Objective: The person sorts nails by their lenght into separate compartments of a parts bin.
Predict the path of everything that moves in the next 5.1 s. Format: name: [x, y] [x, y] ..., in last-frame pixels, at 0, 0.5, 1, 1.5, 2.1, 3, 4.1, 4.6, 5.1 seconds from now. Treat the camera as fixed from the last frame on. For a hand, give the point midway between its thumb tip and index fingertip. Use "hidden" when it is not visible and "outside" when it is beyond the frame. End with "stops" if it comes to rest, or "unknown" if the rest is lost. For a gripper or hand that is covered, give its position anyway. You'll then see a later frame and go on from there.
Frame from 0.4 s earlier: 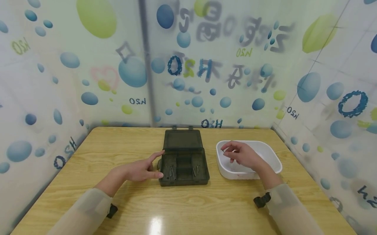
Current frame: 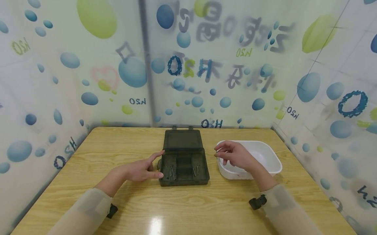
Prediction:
small metal nail: [216, 153] [204, 157] [199, 159] [198, 161] hidden hidden hidden hidden hidden
white plastic tray: [249, 159] [249, 159] [249, 159] [249, 159] [249, 159] [256, 156] stops
left hand: [160, 163] [160, 163] [160, 163] [160, 163] [160, 163] [158, 154] [161, 145] [161, 143] [160, 140]
right hand: [212, 153] [201, 157] [197, 159] [196, 159] [202, 151] [203, 146] [199, 145] [199, 142] [200, 141]

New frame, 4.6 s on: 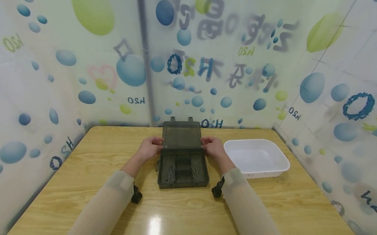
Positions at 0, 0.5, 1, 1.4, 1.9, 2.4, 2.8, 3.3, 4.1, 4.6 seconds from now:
dark green hinged parts box: [183, 158] [182, 156] [182, 156] [182, 157] [183, 163] [183, 168] [183, 169] [183, 169] [183, 169] hidden
left hand: [160, 143] [159, 141] [158, 137] [158, 137] [157, 144] [156, 157] [158, 167] [160, 171] [175, 178] unknown
right hand: [199, 143] [200, 141] [199, 139] [201, 138] [203, 144] [205, 155] [202, 165] [200, 172] [186, 179] unknown

